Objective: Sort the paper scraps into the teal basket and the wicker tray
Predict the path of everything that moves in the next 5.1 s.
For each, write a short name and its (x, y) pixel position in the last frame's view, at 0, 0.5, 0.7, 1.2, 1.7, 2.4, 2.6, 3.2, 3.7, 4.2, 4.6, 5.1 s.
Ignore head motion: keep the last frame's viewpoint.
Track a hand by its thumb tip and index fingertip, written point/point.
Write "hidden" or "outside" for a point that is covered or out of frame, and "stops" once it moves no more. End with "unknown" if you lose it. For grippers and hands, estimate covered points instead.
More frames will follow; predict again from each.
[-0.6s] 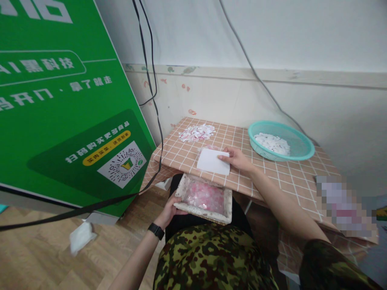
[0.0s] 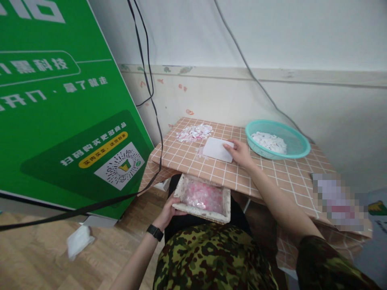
white plastic scraper card: (218, 149) (219, 151) (219, 148) (221, 147) (221, 154) (229, 154) (228, 158) (223, 159) (222, 160) (213, 163) (224, 151) (223, 156)
right hand: (226, 146)/(225, 143) (226, 145)/(225, 143) (227, 144)/(226, 141) (229, 143)/(228, 141) (228, 147)/(227, 146) (233, 146)/(232, 147) (231, 149)/(231, 150) (229, 155)/(233, 153) (228, 157)/(234, 155) (220, 160)/(225, 158) (232, 145)/(235, 147) (229, 151)/(234, 151)

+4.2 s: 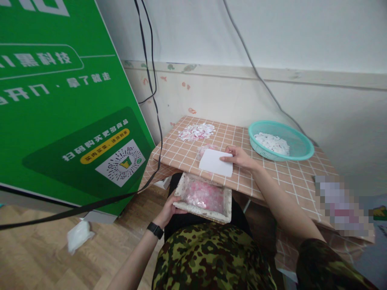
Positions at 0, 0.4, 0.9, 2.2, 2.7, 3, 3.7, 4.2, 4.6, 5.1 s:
white plastic scraper card: (216, 163) (227, 151) (225, 156) (221, 159) (227, 154) (227, 154) (217, 156) (215, 151) (206, 150) (215, 151)
lined wicker tray: (203, 197) (203, 198) (203, 197) (203, 197) (203, 198) (203, 197) (204, 198) (197, 195) (195, 196) (198, 198)
left hand: (180, 197)/(183, 190) (180, 197)/(183, 191) (180, 197)/(183, 191) (180, 197)/(183, 190) (180, 197)/(184, 192) (180, 198)/(184, 191) (180, 198)/(184, 191) (174, 193)/(178, 188) (172, 192)/(177, 187) (175, 196)/(179, 191)
right hand: (222, 160)/(228, 158) (236, 145)/(238, 147) (232, 150)/(237, 151) (227, 156)/(233, 155) (234, 148)/(238, 149) (232, 149)/(237, 150) (224, 151)/(228, 152) (221, 146)/(225, 147) (213, 144)/(216, 144) (216, 144)/(218, 143)

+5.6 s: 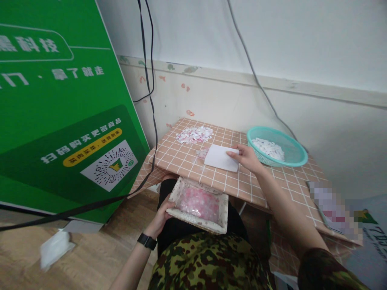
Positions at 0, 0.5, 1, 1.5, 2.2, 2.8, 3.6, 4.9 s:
white plastic scraper card: (222, 158) (220, 161) (220, 161) (223, 157) (219, 162) (224, 168) (227, 164) (223, 163)
right hand: (229, 153)/(230, 153) (227, 156)/(227, 156) (228, 156)/(229, 155) (232, 155)/(232, 153) (230, 165)/(229, 164) (236, 169)/(234, 169) (237, 164)/(237, 162) (233, 159)/(234, 159)

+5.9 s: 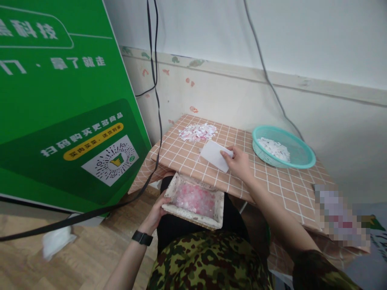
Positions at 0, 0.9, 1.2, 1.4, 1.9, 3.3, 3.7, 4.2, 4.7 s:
white plastic scraper card: (216, 155) (209, 169) (234, 143) (230, 145) (237, 153) (236, 164) (233, 165) (227, 164) (223, 171)
lined wicker tray: (193, 201) (190, 200) (196, 204) (202, 207) (203, 208) (204, 208) (205, 208) (202, 206) (195, 205)
left hand: (170, 199)/(174, 193) (166, 197)/(169, 197) (171, 199)/(175, 200) (177, 203)/(180, 198) (178, 203)/(182, 199) (179, 204)/(183, 199) (179, 203)/(183, 199) (177, 203)/(180, 197) (169, 200)/(173, 199)
right hand: (223, 152)/(225, 152) (220, 163)/(219, 163) (243, 141)/(243, 141) (238, 146)/(237, 145) (246, 150)/(244, 150) (242, 159)/(246, 160) (240, 160)/(243, 161) (236, 160)/(238, 161) (231, 165)/(233, 165)

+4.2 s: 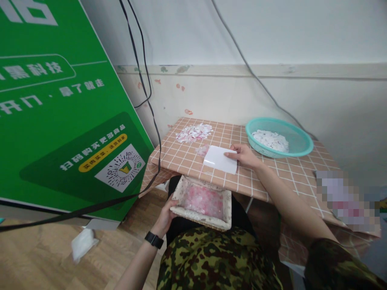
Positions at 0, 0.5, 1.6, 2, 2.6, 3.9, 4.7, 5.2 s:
white plastic scraper card: (220, 160) (215, 167) (213, 163) (226, 144) (226, 149) (224, 151) (219, 153) (223, 155)
left hand: (177, 201)/(181, 196) (170, 199)/(174, 198) (171, 197)/(175, 195) (180, 203)/(184, 197) stops
right hand: (227, 155)/(231, 156) (221, 160)/(225, 160) (221, 155)/(220, 156) (235, 140)/(234, 138) (234, 142)/(232, 142) (231, 144)/(230, 143) (225, 147)/(223, 147) (229, 148)/(228, 148)

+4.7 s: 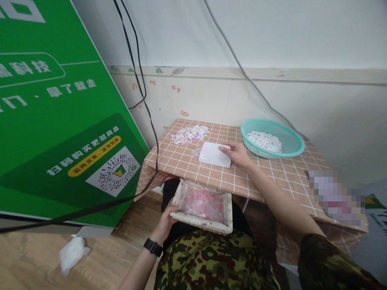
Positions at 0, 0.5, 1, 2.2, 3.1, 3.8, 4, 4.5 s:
white plastic scraper card: (215, 155) (219, 156) (215, 171) (218, 154) (214, 155) (216, 156) (213, 152) (210, 148)
left hand: (177, 206)/(180, 199) (177, 206)/(180, 201) (171, 202)/(175, 198) (172, 204)/(174, 202) (172, 204)/(174, 203) (172, 204)/(175, 199) (172, 204)/(175, 201) (171, 205)/(173, 204)
right hand: (221, 148)/(219, 148) (225, 149)/(224, 149) (221, 162)/(222, 163) (224, 146)/(222, 147) (221, 148)/(220, 149) (222, 148)/(222, 149) (220, 147)/(220, 147) (215, 142)/(215, 142)

